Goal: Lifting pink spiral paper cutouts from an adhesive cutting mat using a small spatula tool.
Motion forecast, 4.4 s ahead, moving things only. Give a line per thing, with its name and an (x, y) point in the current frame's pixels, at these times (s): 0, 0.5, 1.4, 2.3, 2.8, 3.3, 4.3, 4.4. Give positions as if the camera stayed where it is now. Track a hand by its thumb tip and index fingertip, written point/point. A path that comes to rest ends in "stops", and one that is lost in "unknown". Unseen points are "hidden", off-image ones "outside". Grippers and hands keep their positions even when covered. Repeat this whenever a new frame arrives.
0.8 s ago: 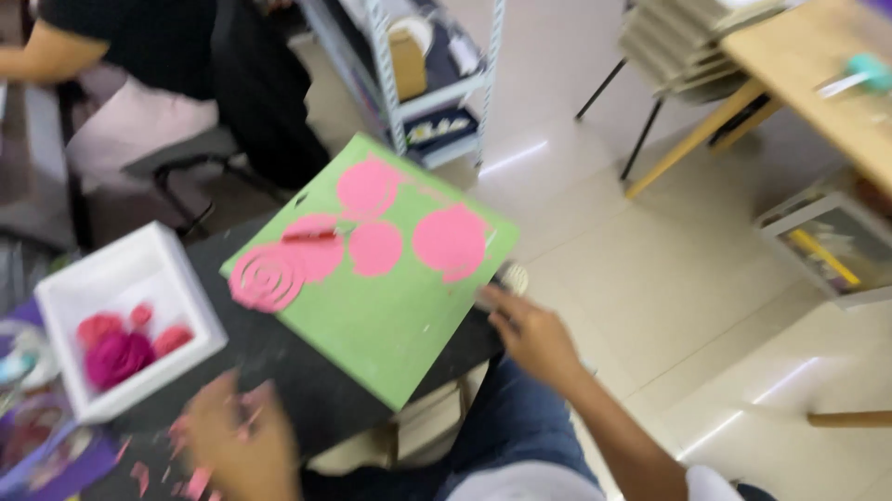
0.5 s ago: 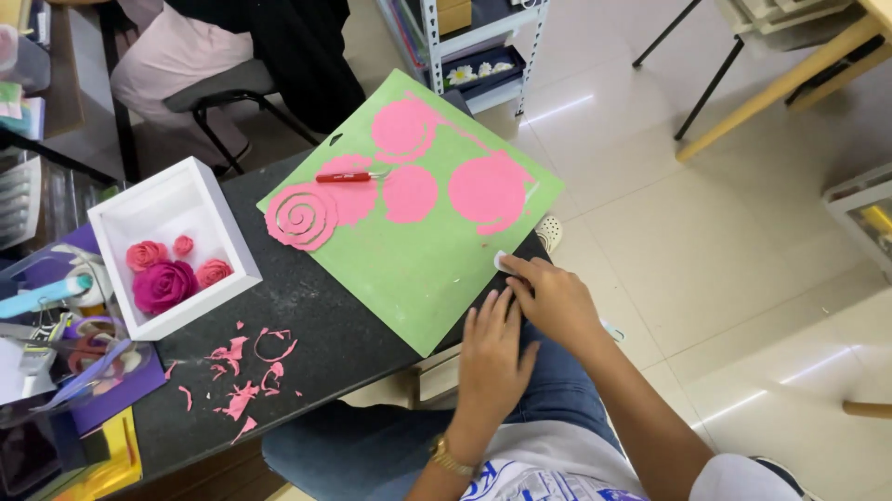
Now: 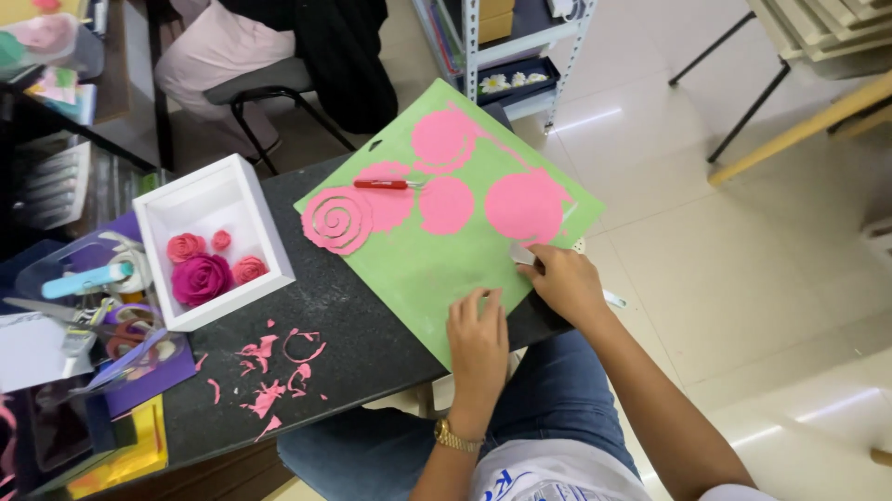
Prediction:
small craft spatula: (527, 256) (510, 253) (565, 231) (589, 223) (537, 259) (363, 331) (628, 262) (622, 266)
pile of pink paper scraps: (268, 376) (268, 376) (268, 376) (268, 376) (268, 376) (268, 376) (258, 344) (263, 343)
left hand: (500, 311)/(500, 290) (485, 295)/(481, 303) (443, 301)/(448, 303) (467, 302)/(464, 306) (345, 334)/(365, 333) (262, 405)/(239, 380) (280, 341)/(215, 343) (273, 350)/(238, 334)
right hand: (522, 269)/(526, 253) (520, 267)/(520, 255) (567, 244)/(571, 243) (584, 240)/(586, 241) (529, 275)/(525, 268) (367, 345)/(343, 318) (619, 275)/(621, 249) (613, 275)/(613, 250)

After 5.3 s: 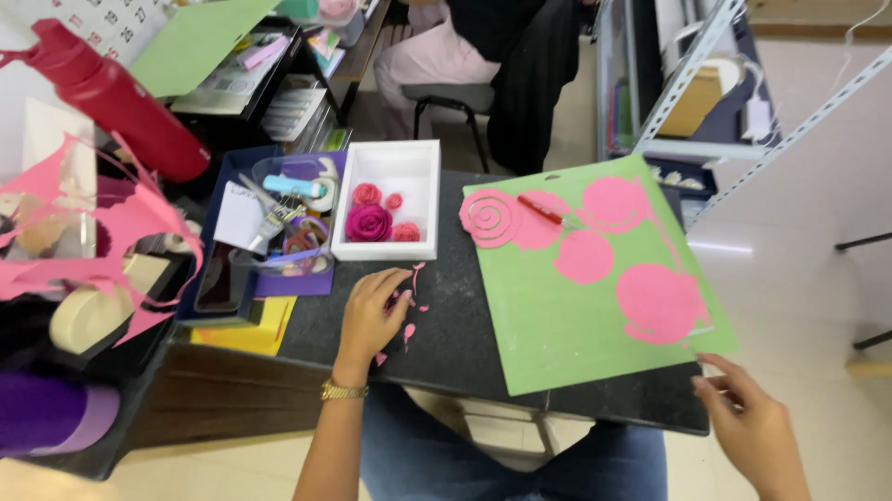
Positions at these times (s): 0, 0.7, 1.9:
small craft spatula: (708, 373) (706, 366) (438, 293)
left hand: (406, 293)/(409, 273) (600, 344)/(608, 336) (368, 339)/(356, 338)
right hand: (701, 387)/(699, 358) (712, 383)/(691, 351) (446, 331)/(427, 302)

